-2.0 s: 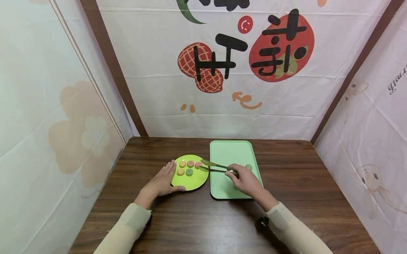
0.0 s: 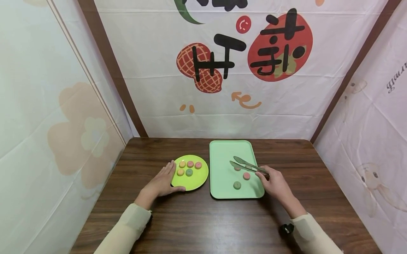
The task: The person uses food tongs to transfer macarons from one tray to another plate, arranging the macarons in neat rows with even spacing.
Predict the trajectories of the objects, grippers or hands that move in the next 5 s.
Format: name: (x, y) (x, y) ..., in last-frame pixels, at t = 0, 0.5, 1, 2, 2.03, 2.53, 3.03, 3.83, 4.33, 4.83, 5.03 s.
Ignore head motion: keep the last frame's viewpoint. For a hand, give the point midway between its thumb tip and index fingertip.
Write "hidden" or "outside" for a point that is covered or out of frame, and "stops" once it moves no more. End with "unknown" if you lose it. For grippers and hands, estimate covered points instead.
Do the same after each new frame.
metal food tongs: (249, 166) (251, 167) (252, 168) (252, 169) (251, 169) (252, 168) (248, 168) (242, 169) (239, 169) (235, 169) (232, 169)
pink macaron: (237, 167) (237, 167) (237, 167) (238, 167) (238, 167) (238, 166) (236, 165) (229, 165) (225, 165) (221, 165) (218, 166)
right hand: (248, 172) (251, 173) (251, 174) (250, 174) (250, 174) (250, 174) (248, 174) (241, 174) (237, 174) (233, 174) (231, 175)

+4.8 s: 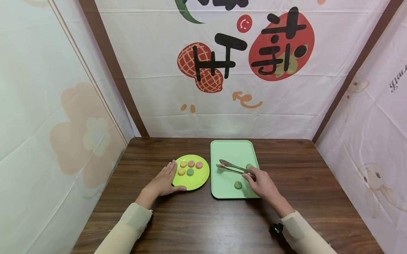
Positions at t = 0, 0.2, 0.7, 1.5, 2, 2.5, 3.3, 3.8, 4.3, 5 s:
metal food tongs: (236, 169) (233, 169) (228, 169) (221, 170) (217, 170) stops
pink macaron: (222, 165) (219, 166) (213, 166) (206, 167) (203, 167) (201, 168) (200, 170) stops
right hand: (234, 174) (232, 175) (226, 174) (219, 175) (216, 175) stops

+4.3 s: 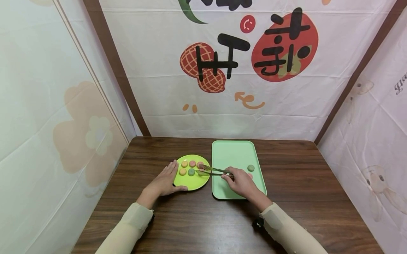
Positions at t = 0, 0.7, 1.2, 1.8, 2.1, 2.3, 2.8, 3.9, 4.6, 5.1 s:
metal food tongs: (216, 171) (217, 170) (224, 169) (233, 169) (236, 168) (239, 169) (247, 167) (261, 169) (265, 170) (265, 171)
right hand: (214, 176) (216, 175) (222, 174) (232, 175) (235, 175) (238, 174) (246, 174) (260, 175) (264, 176) (264, 176)

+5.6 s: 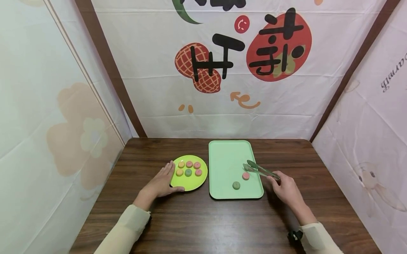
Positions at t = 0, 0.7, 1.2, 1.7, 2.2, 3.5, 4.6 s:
metal food tongs: (261, 170) (258, 169) (254, 168) (247, 168) (242, 169) (224, 171) (207, 176)
green macaron: (248, 167) (244, 165) (240, 164) (234, 165) (228, 165) (210, 169) (190, 175)
right hand: (261, 176) (257, 175) (253, 174) (247, 174) (241, 175) (224, 177) (207, 181)

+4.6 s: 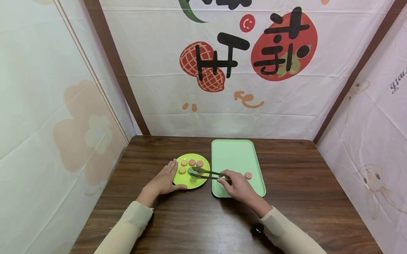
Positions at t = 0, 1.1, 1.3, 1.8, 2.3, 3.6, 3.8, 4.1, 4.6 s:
metal food tongs: (209, 174) (198, 176) (197, 176) (196, 176) (195, 176) (208, 172) (213, 172) (218, 171) (227, 169)
green macaron: (193, 173) (183, 176) (182, 176) stops
right hand: (209, 180) (198, 179) (197, 180) (195, 180) (194, 180) (209, 178) (212, 177) (217, 176) (227, 175)

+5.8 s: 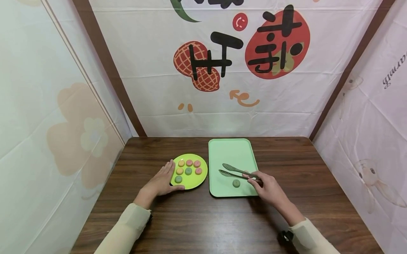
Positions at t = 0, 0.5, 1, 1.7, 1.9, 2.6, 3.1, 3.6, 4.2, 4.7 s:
metal food tongs: (240, 174) (245, 177) (249, 181) (250, 183) (250, 183) (250, 183) (247, 180) (244, 178) (239, 176) (234, 175)
green macaron: (236, 183) (236, 183) (236, 183) (236, 183) (236, 183) (235, 182) (232, 179) (228, 178) (224, 176) (218, 174)
right hand: (239, 179) (246, 183) (249, 186) (252, 188) (252, 189) (251, 188) (248, 185) (244, 184) (239, 182) (234, 178)

